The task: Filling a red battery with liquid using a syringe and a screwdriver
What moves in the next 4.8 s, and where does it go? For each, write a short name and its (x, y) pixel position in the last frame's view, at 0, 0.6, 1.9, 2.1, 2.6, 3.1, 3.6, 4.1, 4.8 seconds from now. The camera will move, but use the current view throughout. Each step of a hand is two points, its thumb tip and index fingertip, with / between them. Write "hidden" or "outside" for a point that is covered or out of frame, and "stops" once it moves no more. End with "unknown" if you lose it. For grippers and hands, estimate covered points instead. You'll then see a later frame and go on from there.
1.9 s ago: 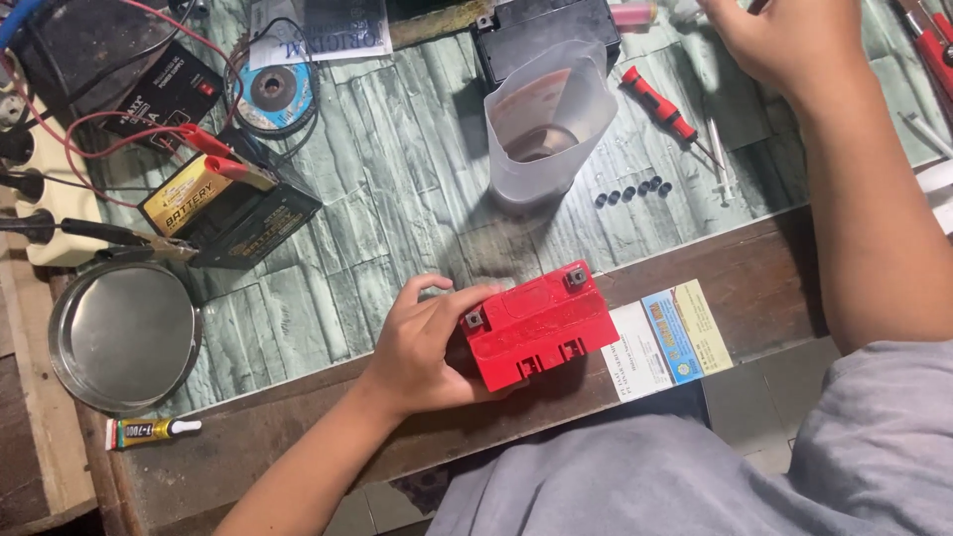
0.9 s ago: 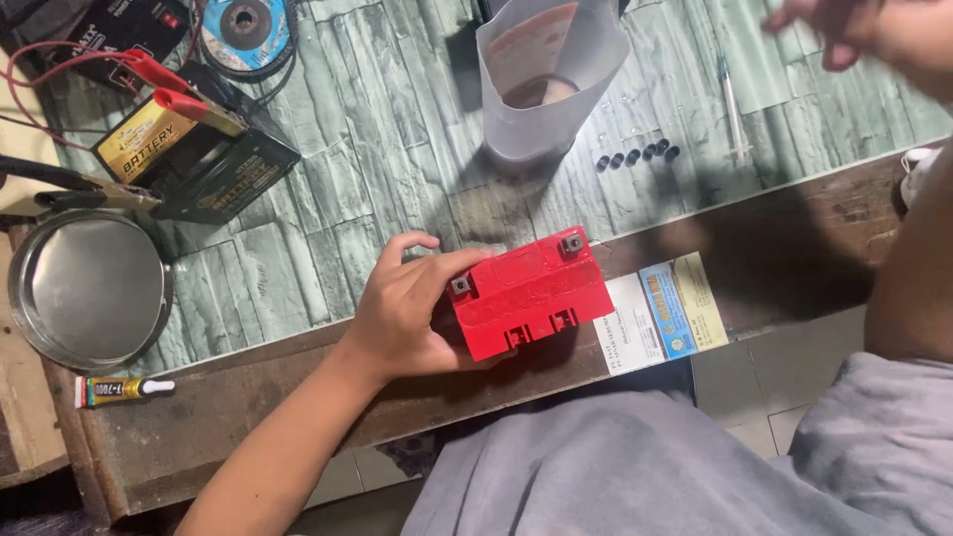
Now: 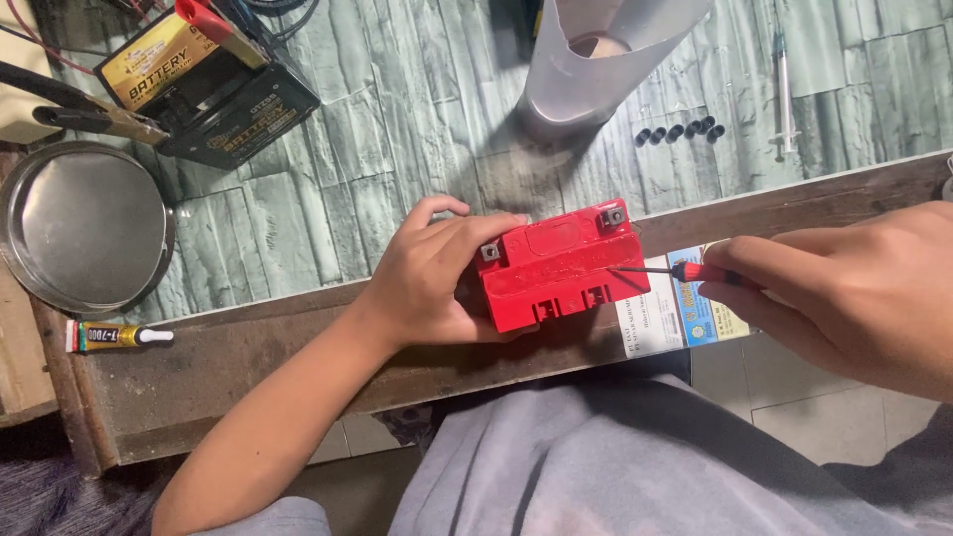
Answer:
red-handled screwdriver: (712, 274) (682, 331) (667, 300) (665, 292) (671, 296) (678, 301) (681, 290) (670, 296) (678, 297)
left hand: (536, 319)/(514, 222) (536, 310)/(515, 222) (527, 311)/(514, 222) (526, 309)/(515, 221) (523, 308)/(515, 221) (525, 309)/(517, 222) (525, 308)/(516, 221) (525, 309)/(515, 221) (513, 306)/(515, 220)
right hand: (717, 288)/(721, 268) (730, 345)/(700, 316) (692, 305)/(728, 307) (703, 306)/(726, 295) (698, 312)/(700, 293) (692, 318)/(692, 299) (722, 304)/(758, 327) (710, 305)/(729, 319) (687, 306)/(683, 299)

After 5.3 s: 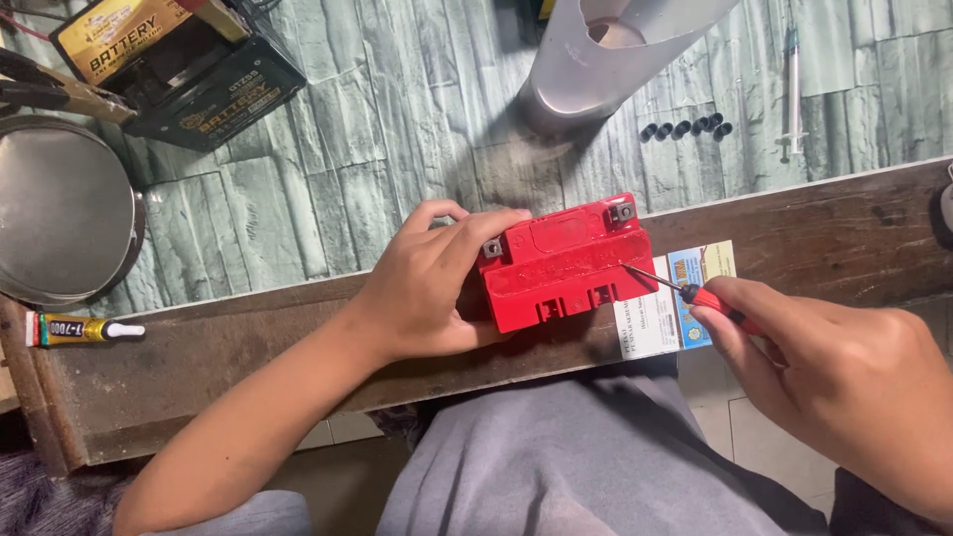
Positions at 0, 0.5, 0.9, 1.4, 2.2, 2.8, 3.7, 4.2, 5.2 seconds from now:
red-handled screwdriver: (710, 302) (717, 280) (731, 287) (704, 297) (708, 298) (724, 288) (719, 272) (707, 282) (716, 271)
left hand: (504, 305)/(518, 219) (502, 303)/(516, 215) (498, 300)/(513, 217) (515, 314)/(516, 217) (524, 319)/(517, 215) (516, 314)/(514, 213) (508, 311)/(515, 216) (504, 309)/(513, 215) (514, 314)/(515, 213)
right hand: (717, 315)/(714, 298) (725, 293)/(705, 297) (730, 302)/(731, 281) (713, 310)/(743, 329) (710, 314)/(709, 305) (724, 307)/(712, 302) (730, 286)/(767, 294) (701, 291)/(691, 282) (740, 276)/(755, 279)

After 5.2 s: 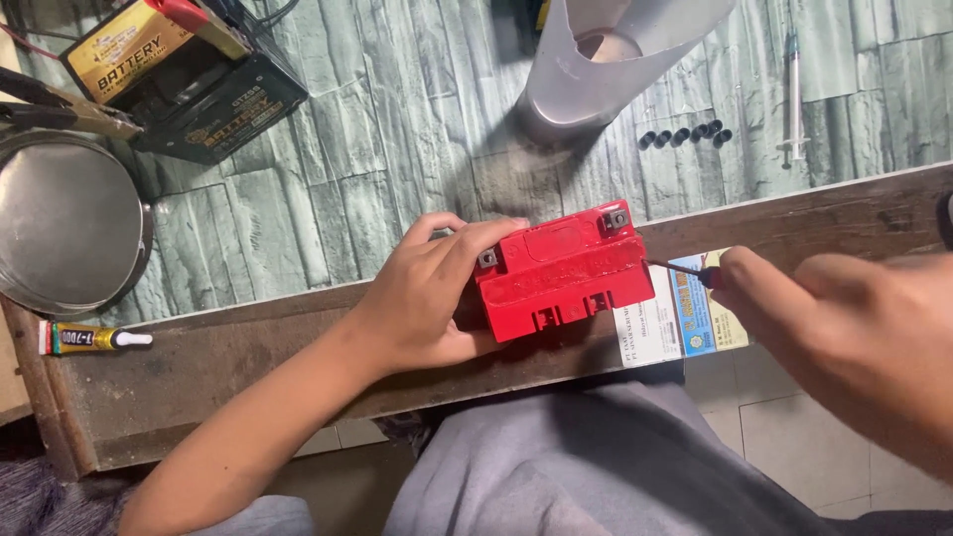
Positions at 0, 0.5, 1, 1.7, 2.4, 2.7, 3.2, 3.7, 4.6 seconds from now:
red-handled screwdriver: (719, 280) (707, 276) (690, 280) (721, 272) (723, 260) (719, 242) (704, 249) (726, 255) (685, 281)
left hand: (517, 323)/(516, 223) (525, 337)/(518, 221) (670, 362)/(637, 239) (682, 349)/(647, 237) (682, 350)/(649, 235) (691, 366)/(651, 237) (697, 364)/(650, 238) (682, 354)/(650, 233) (679, 366)/(636, 231)
right hand: (744, 284)/(759, 288) (700, 287)/(683, 277) (685, 286)/(667, 276) (718, 288)/(712, 269) (732, 265)/(744, 260) (731, 257)/(719, 239) (703, 264)/(708, 248) (736, 269)/(758, 258) (687, 296)/(713, 298)

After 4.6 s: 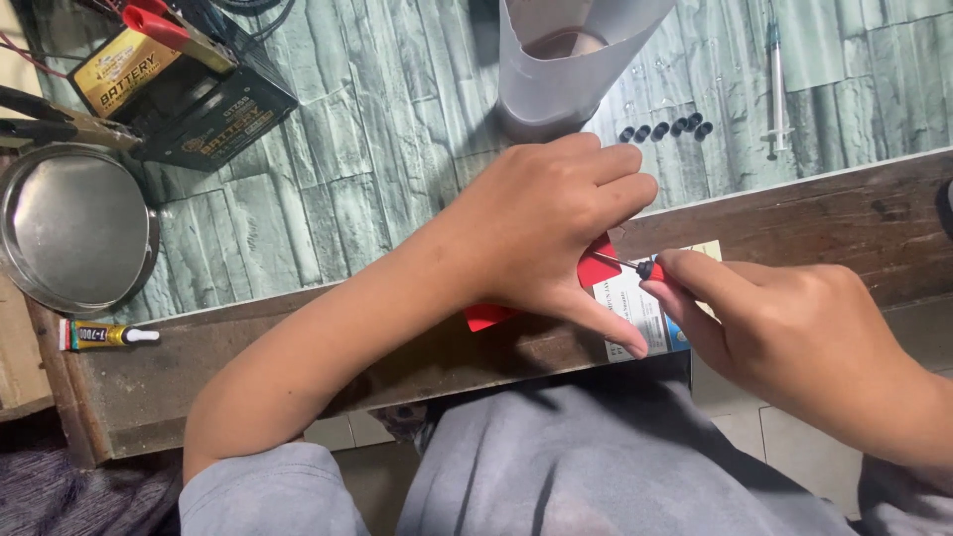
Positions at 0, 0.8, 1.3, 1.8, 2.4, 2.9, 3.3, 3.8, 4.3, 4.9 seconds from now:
red-handled screwdriver: (660, 274) (659, 268) (660, 256) (669, 239) (670, 239) (647, 251) (651, 242) (648, 253) (644, 259) (640, 274)
red battery: (533, 261) (535, 260) (529, 256) (524, 252) (526, 251) (520, 251) (520, 249) (519, 250) (508, 255) (511, 254)
left hand: (645, 357)/(600, 225) (658, 342)/(588, 222) (502, 200)/(566, 185) (474, 218)/(551, 190) (482, 217)/(550, 196) (481, 213)/(550, 199) (482, 213)/(547, 197) (482, 214)/(547, 198) (469, 218)/(542, 203) (472, 228)/(538, 202)
right hand: (662, 289)/(688, 291) (656, 284)/(671, 292) (662, 265)/(677, 268) (664, 255)/(688, 263) (671, 253)/(701, 247) (655, 258)/(681, 263) (650, 261)/(656, 251) (657, 262)/(687, 263) (650, 283)/(673, 278) (641, 288)/(650, 288)

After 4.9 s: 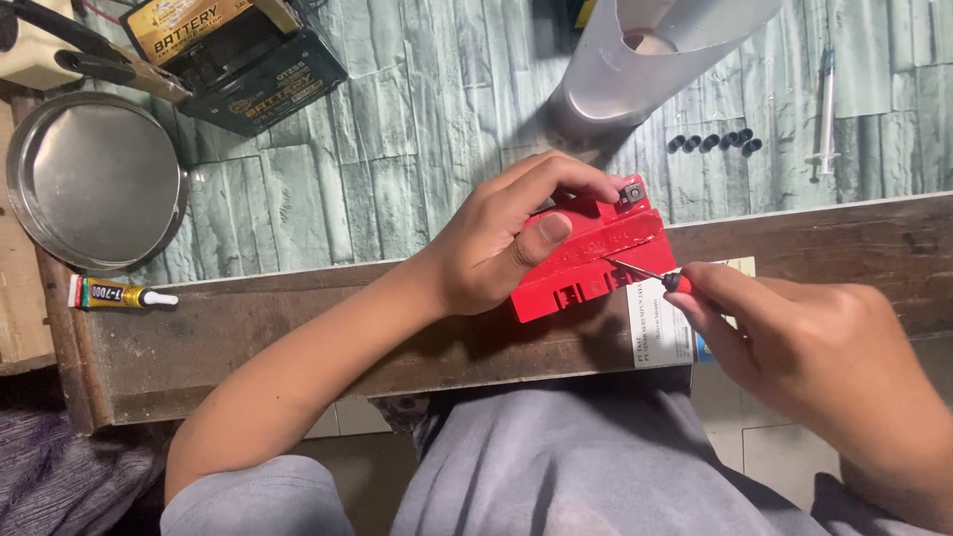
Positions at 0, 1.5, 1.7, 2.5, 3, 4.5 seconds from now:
red-handled screwdriver: (685, 284) (666, 293) (660, 294) (667, 286) (664, 285) (657, 299)
right hand: (686, 299)/(694, 299) (677, 305)/(713, 325) (660, 308)/(686, 324) (668, 298)/(705, 315) (669, 299)/(724, 316) (663, 317)/(701, 332)

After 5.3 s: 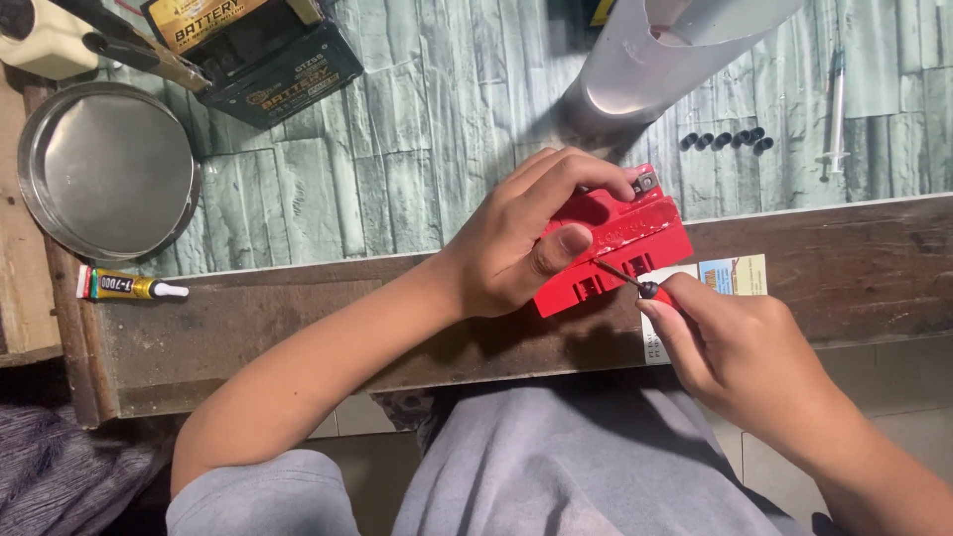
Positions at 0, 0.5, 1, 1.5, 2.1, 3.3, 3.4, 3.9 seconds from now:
red-handled screwdriver: (660, 296) (668, 301) (649, 297) (648, 295) (628, 303) (622, 306) (617, 312) (616, 311)
left hand: (581, 231)/(624, 197) (575, 230)/(623, 196) (573, 231)/(621, 197) (574, 233)/(623, 199) (557, 232)/(622, 200) (510, 240)/(619, 195) stops
right hand: (656, 310)/(690, 331) (673, 314)/(724, 328) (649, 311)/(686, 324) (650, 306)/(687, 322) (633, 327)/(682, 333) (621, 331)/(660, 340) (615, 330)/(641, 335) (615, 329)/(640, 339)

